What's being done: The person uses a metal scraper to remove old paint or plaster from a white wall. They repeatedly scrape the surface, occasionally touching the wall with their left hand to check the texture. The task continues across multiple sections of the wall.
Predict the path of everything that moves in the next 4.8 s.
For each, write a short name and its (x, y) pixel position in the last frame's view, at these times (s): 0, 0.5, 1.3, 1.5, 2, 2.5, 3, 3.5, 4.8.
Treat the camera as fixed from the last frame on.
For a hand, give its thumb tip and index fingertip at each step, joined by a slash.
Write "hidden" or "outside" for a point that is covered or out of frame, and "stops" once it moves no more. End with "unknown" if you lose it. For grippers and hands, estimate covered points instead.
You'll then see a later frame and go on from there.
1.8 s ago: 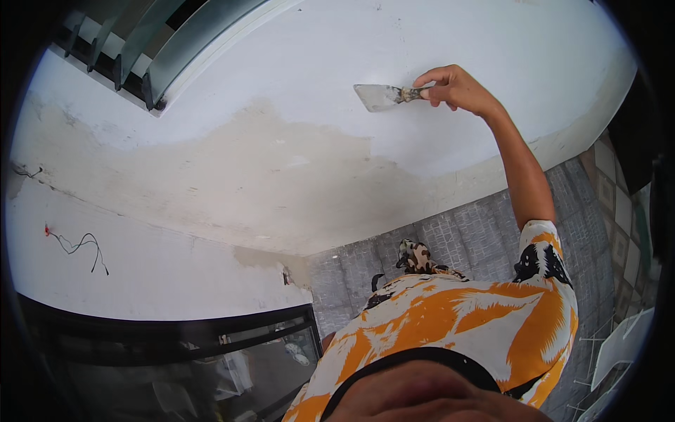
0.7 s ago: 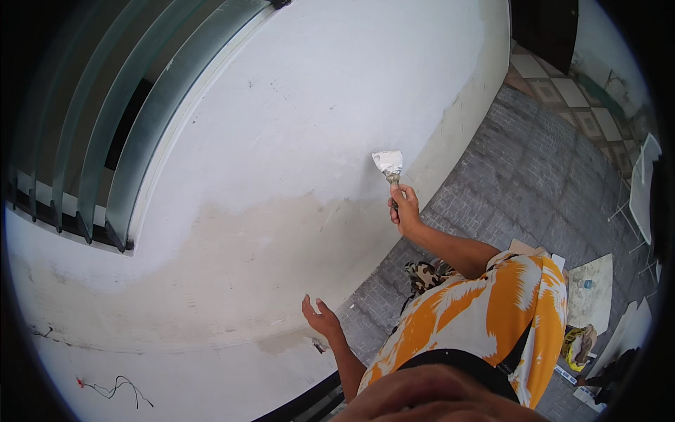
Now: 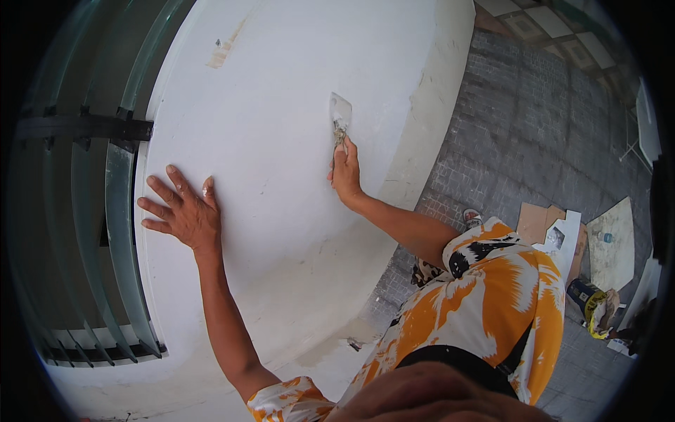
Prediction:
metal scraper with dark handle: (340, 126) (382, 117) (424, 112) (435, 92) (424, 126) (399, 187) (404, 190) (428, 135) (427, 137)
left hand: (214, 183)/(181, 164) (237, 190)/(211, 167) (227, 207)/(195, 186) (225, 207)/(193, 187) (217, 212)/(191, 191) (204, 225)/(175, 206) (227, 218)/(193, 211) (365, 221)/(352, 218) (403, 262)/(392, 261)
right hand: (344, 143)/(347, 133) (392, 110)/(388, 109) (431, 110)/(425, 113) (436, 100)/(431, 105) (425, 135)/(419, 139) (407, 185)/(400, 189) (406, 189)/(402, 193) (425, 148)/(427, 144) (429, 129)/(430, 126)

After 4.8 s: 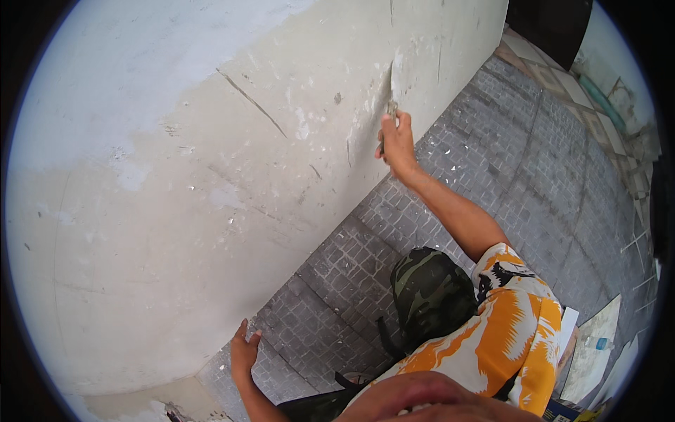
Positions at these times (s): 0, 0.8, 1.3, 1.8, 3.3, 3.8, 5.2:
metal scraper with dark handle: (393, 102) (409, 21) (347, 91) (349, 126) (269, 276) (260, 304) (161, 331)
left hand: (262, 338)/(246, 326) (271, 336)/(257, 326) (275, 338)/(260, 325) (290, 352)/(273, 333) (307, 400)/(332, 380) (328, 406)/(313, 381) (319, 409)/(308, 380)
right hand: (406, 83)/(407, 87) (398, 55)/(411, 43) (347, 101)/(368, 68) (374, 137)/(360, 115) (285, 268)/(283, 255) (270, 300)/(271, 290) (179, 329)/(181, 318)

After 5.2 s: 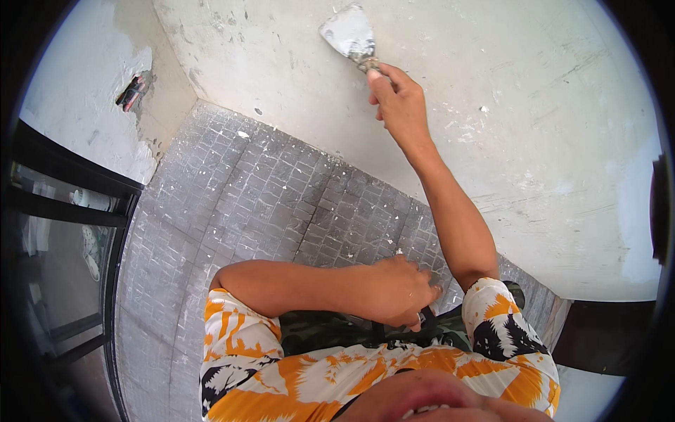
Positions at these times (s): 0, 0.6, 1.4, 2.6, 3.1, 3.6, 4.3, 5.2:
metal scraper with dark handle: (364, 57) (496, 139) (504, 130) (312, 31) (387, 54) (320, 24) (422, 33) (317, 131)
left hand: (407, 324)/(426, 291) (403, 319)/(422, 281) (411, 327)/(430, 290) (366, 48)/(323, 41) (383, 69)/(355, 35) (359, 70)/(328, 33) (429, 38)/(400, 20) (322, 123)/(322, 124)
right hand: (399, 96)/(394, 92) (498, 144)/(480, 144) (513, 139)/(491, 138) (491, 238)/(485, 232) (511, 266)/(510, 258) (500, 274)/(501, 268) (499, 277)/(498, 273) (488, 272)/(482, 265)

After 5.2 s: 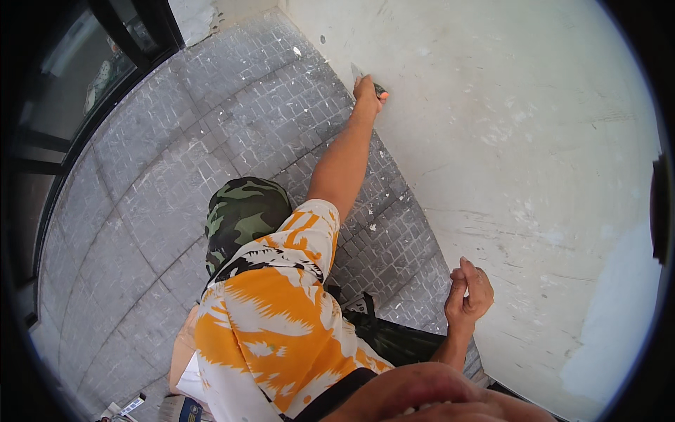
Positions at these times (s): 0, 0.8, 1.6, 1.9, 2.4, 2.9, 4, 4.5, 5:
metal scraper with dark handle: (364, 81) (316, 52) (320, 74) (348, 92) (331, 66) (340, 91) (407, 200) (404, 167) (406, 156)
left hand: (372, 76)/(371, 79) (300, 45)/(306, 48) (323, 66)/(324, 69) (354, 96)/(346, 88) (344, 81)/(333, 69) (339, 89)/(337, 83) (413, 206)/(406, 190) (419, 167)/(412, 159) (415, 159)/(407, 151)
right hand: (461, 268)/(461, 254) (444, 257)/(441, 245) (433, 264)/(432, 252) (426, 260)/(423, 249) (427, 263)/(425, 252) (420, 255)/(418, 243) (425, 260)/(426, 247) (437, 275)/(438, 263) (432, 265)/(432, 255)

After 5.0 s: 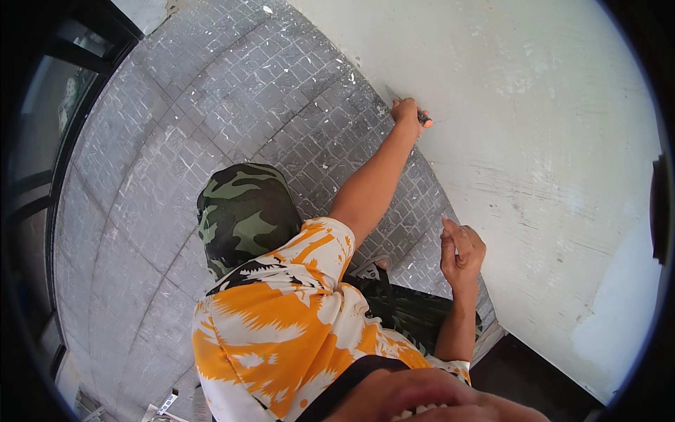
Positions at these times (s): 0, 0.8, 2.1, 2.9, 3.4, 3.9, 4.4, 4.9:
metal scraper with dark handle: (406, 107) (445, 96) (417, 13) (477, 117) (501, 179) (541, 206) (528, 178) (486, 185)
left hand: (416, 109)/(406, 101) (459, 114)/(435, 76) (456, 61)/(430, 16) (472, 126)/(473, 86) (504, 192)/(499, 153) unknown
right hand: (445, 233)/(444, 223) (441, 234)/(442, 223) (433, 248)/(436, 235) (444, 252)/(450, 238) (497, 229)/(516, 215) (534, 232)/(543, 220) (529, 204)/(532, 193) (486, 196)/(483, 186)

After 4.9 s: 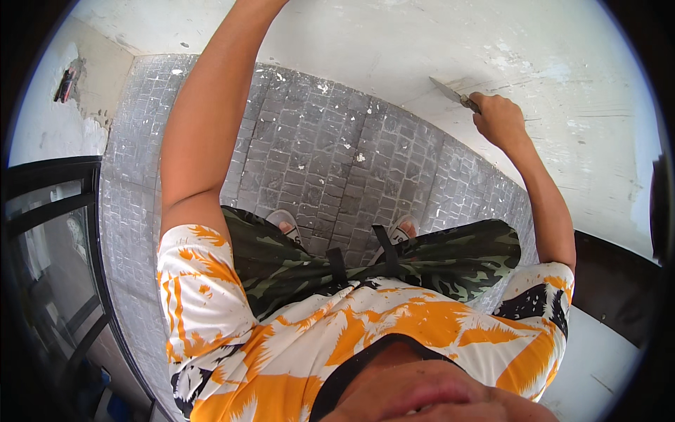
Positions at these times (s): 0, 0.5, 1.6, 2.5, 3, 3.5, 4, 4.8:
metal scraper with dark handle: (462, 99) (397, 98) (409, 103) (480, 124) (445, 108) (467, 98) (555, 126) (555, 134)
right hand: (467, 111)/(460, 102) (412, 108)/(411, 105) (413, 106)/(413, 104) (495, 136)/(493, 129) (469, 121)/(469, 110) (487, 118)/(488, 105) (545, 133)/(546, 118) (561, 146)/(560, 132)

